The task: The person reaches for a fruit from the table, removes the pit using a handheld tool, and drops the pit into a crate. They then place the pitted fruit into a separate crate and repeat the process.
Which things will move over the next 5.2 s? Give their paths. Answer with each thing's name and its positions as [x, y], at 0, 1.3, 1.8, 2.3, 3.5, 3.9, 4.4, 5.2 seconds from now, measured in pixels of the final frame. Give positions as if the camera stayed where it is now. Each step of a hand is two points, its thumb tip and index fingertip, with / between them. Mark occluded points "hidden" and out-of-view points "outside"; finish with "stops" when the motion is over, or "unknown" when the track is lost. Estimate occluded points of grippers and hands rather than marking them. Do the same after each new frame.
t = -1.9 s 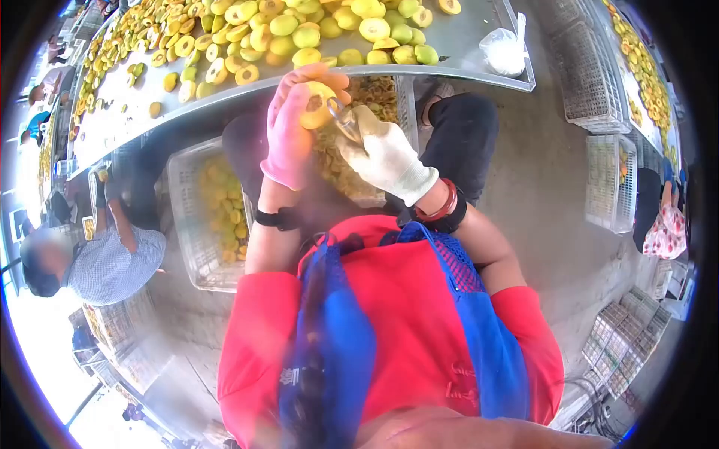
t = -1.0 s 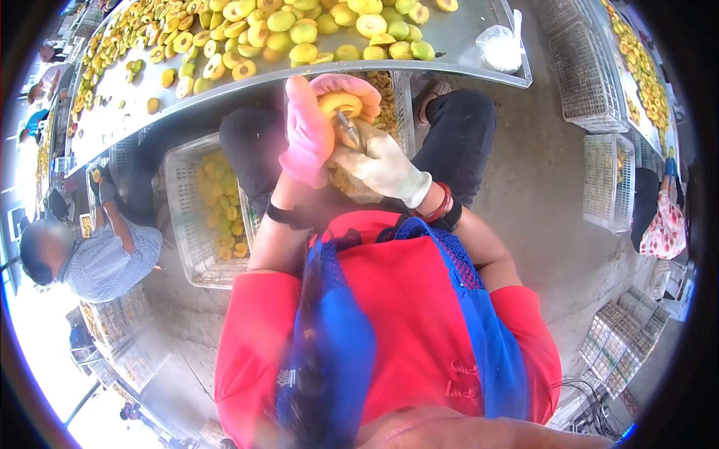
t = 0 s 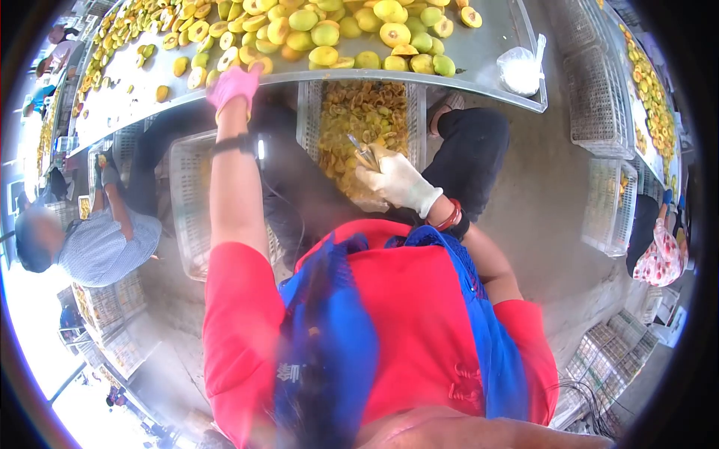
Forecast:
metal pitting tool: [364, 153] [385, 109] [383, 135] [369, 131] [372, 134] [363, 143] [350, 149] [327, 159]
yellow peach half: [261, 66] [363, 117] [370, 115] [357, 111] [368, 120] [350, 123] [324, 129] [301, 142]
left hand: [259, 65]/[239, 77] [345, 103]/[368, 91] [346, 103]/[364, 89] [333, 96]/[351, 84] [343, 120]/[356, 88] [311, 103]/[357, 102] [314, 111]/[345, 109] [295, 117]/[329, 126]
right hand: [359, 171]/[362, 160] [377, 128]/[386, 96] [374, 148]/[380, 123] [364, 149]/[376, 130] [362, 151]/[371, 133] [353, 170]/[346, 141] [335, 166]/[329, 145] [315, 180]/[319, 179]

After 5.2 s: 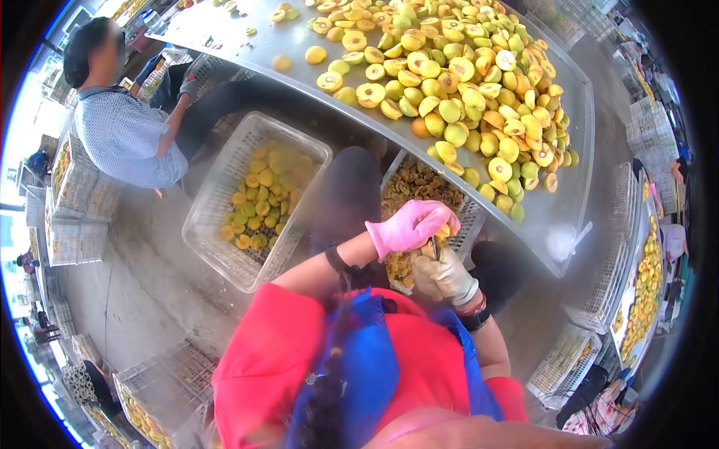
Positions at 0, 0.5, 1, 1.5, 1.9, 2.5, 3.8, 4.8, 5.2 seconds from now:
metal pitting tool: [435, 249] [422, 254] hidden hidden hidden hidden [446, 251] [459, 263] [458, 269]
yellow peach half: hidden hidden hidden hidden hidden [379, 68] [440, 224] [467, 243] [465, 248]
left hand: [445, 209]/[452, 227] [295, 128]/[284, 124] [316, 62]/[298, 46] [396, 96]/[391, 77] [373, 37]/[364, 15] [387, 77]/[375, 72] [429, 201]/[445, 195] [469, 241]/[475, 218] [469, 248]/[476, 227]
right hand: [416, 259]/[417, 259] [418, 263]/[418, 263] [417, 250]/[419, 246] [409, 246]/[411, 242] [420, 250]/[421, 241] [417, 243]/[419, 233] [434, 263]/[444, 253] [444, 275]/[444, 272] [447, 285]/[444, 289]

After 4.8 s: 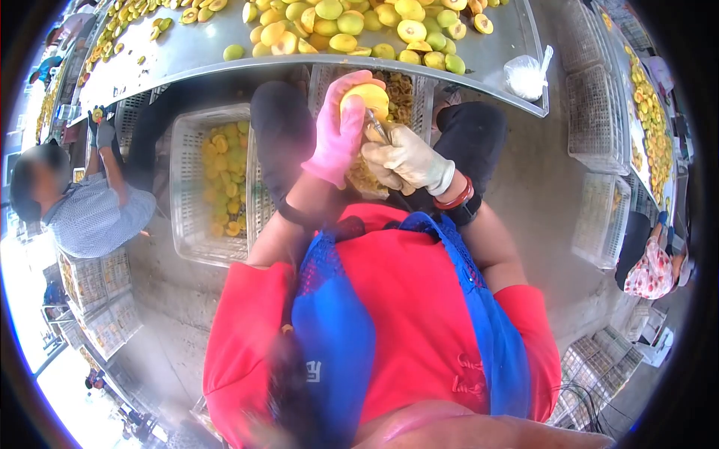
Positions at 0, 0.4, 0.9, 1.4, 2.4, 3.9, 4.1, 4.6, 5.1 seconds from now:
metal pitting tool: [376, 129] [376, 135] [378, 134] [373, 138] [371, 109] [364, 135] [362, 136] [369, 146] [344, 141]
yellow peach half: [366, 103] [369, 110] [225, 136] hidden hidden hidden hidden hidden hidden
yellow peach half: [284, 44] [284, 44] [284, 44] [270, 32] [347, 88] [355, 107] [356, 107] [364, 118] [337, 107]
left hand: [360, 98]/[366, 75] [365, 105]/[376, 84] [206, 131]/[208, 124] [278, 34]/[252, 23] [340, 90]/[339, 62] [335, 103]/[355, 82] [340, 105]/[355, 84] [364, 115]/[372, 93] [296, 87]/[331, 81]
right hand: [365, 150]/[366, 147] [369, 158]/[375, 165] [367, 154]/[370, 156] [365, 149]/[374, 147] [361, 123]/[369, 111] [353, 155]/[359, 160] [351, 150]/[361, 154] [352, 165]/[359, 166] [331, 158]/[319, 138]

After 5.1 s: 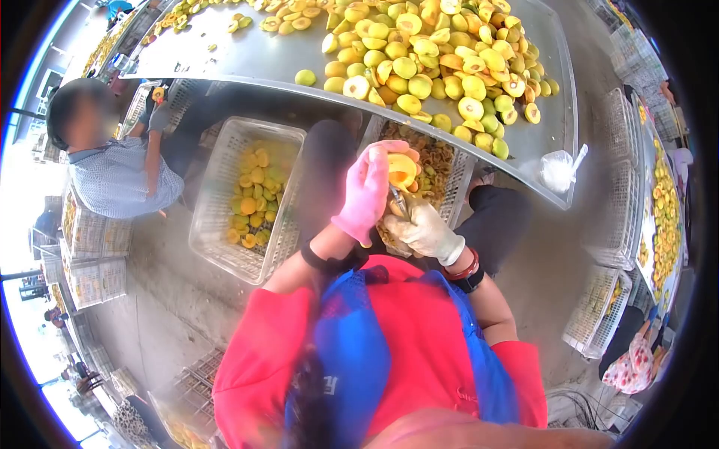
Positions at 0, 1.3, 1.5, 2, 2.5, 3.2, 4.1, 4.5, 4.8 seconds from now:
metal pitting tool: [399, 202] [407, 193] [403, 188] [398, 190] [401, 195] [412, 200] [445, 166] [442, 175] [433, 184]
yellow peach half: hidden hidden hidden [364, 85] [365, 85] [388, 83] [400, 153] [407, 166] [406, 170]
left hand: [376, 144]/[403, 147] [368, 86]/[356, 77] [368, 89]/[355, 77] [371, 94]/[357, 82] [368, 95]/[358, 83] [395, 91]/[380, 74] [377, 123]/[407, 128] [413, 161]/[415, 149] [414, 162]/[411, 152]
right hand: [384, 215]/[377, 192] [397, 201]/[400, 210] [394, 198]/[397, 208] [390, 200]/[394, 210] [394, 208]/[398, 215] [402, 212]/[404, 217] [422, 172]/[439, 155] [424, 181]/[435, 162] [421, 191]/[431, 173]

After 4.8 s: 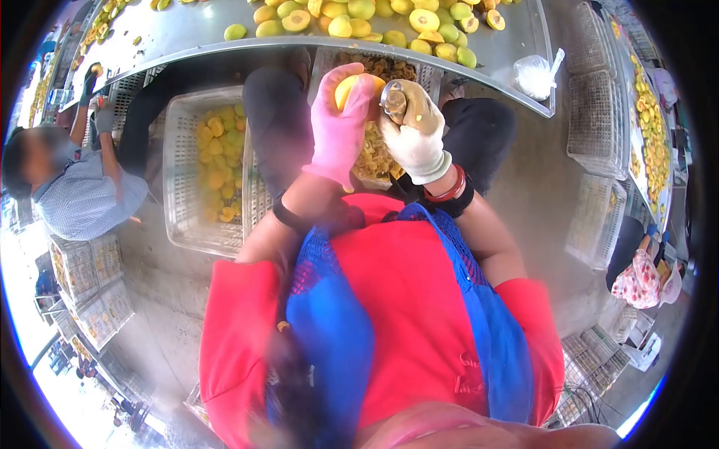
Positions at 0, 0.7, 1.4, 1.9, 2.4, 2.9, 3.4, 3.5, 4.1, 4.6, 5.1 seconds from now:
metal pitting tool: [394, 101] [371, 100] [361, 103] [363, 112] [366, 123] [368, 136] [388, 128] [382, 127] [390, 123] [387, 66] [410, 75]
yellow peach half: [358, 91] [347, 81] [339, 79] [342, 79] [349, 91] [373, 103] hidden hidden hidden hidden hidden
yellow-green peach half: [295, 20] [295, 20] [295, 20] [295, 20] [295, 20] [295, 20] [295, 20] [295, 20] [291, 8] [344, 74] [367, 84]
left hand: [365, 80]/[360, 71] [314, 68]/[336, 55] [307, 80]/[327, 55] [327, 99]/[333, 52] [342, 101]/[345, 66] [357, 91]/[379, 79] [186, 113]/[170, 123] [200, 84]/[183, 91] [306, 18]/[284, 8] [349, 68]/[353, 59] [371, 79]/[367, 60]
right hand: [382, 112]/[388, 89] [358, 114]/[369, 103] [351, 117]/[357, 95] [351, 121]/[352, 102] [352, 153]/[349, 150] [357, 162]/[367, 163] [379, 148]/[384, 152] [375, 144]/[378, 147] [380, 137]/[382, 138] [370, 80]/[379, 56] [380, 95]/[387, 77]

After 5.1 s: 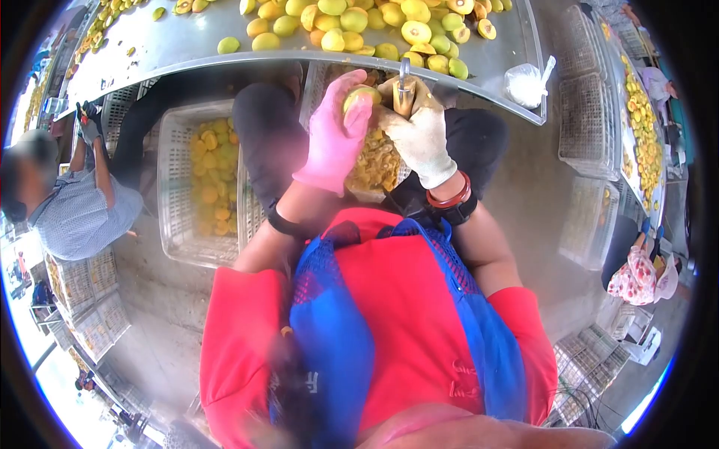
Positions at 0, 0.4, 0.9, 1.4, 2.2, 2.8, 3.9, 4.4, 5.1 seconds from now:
metal pitting tool: [403, 92] [381, 110] [375, 118] [379, 130] [376, 134] [367, 142] [377, 151] [378, 128] [376, 83]
yellow-green peach half: [361, 103] [329, 89] [358, 102] [368, 100] [373, 108] [365, 111] hidden hidden hidden
green peach half: [228, 45] [228, 45] [228, 45] [228, 45] [228, 45] [228, 45] [228, 45] [227, 45] [333, 64]
left hand: [365, 98]/[361, 77] [295, 65]/[329, 64] [322, 77]/[358, 76] [361, 100]/[367, 79] [355, 91]/[375, 88] [350, 99]/[370, 95] [192, 97]/[180, 101] [238, 44]/[227, 36] [291, 33]/[348, 35]
right hand: [373, 112]/[380, 94] [372, 127]/[380, 108] [363, 138]/[369, 122] [366, 154]/[357, 137] [368, 162]/[356, 150] [355, 174]/[347, 163] [369, 164]/[373, 169] [370, 147]/[373, 152] [364, 109]/[370, 94]

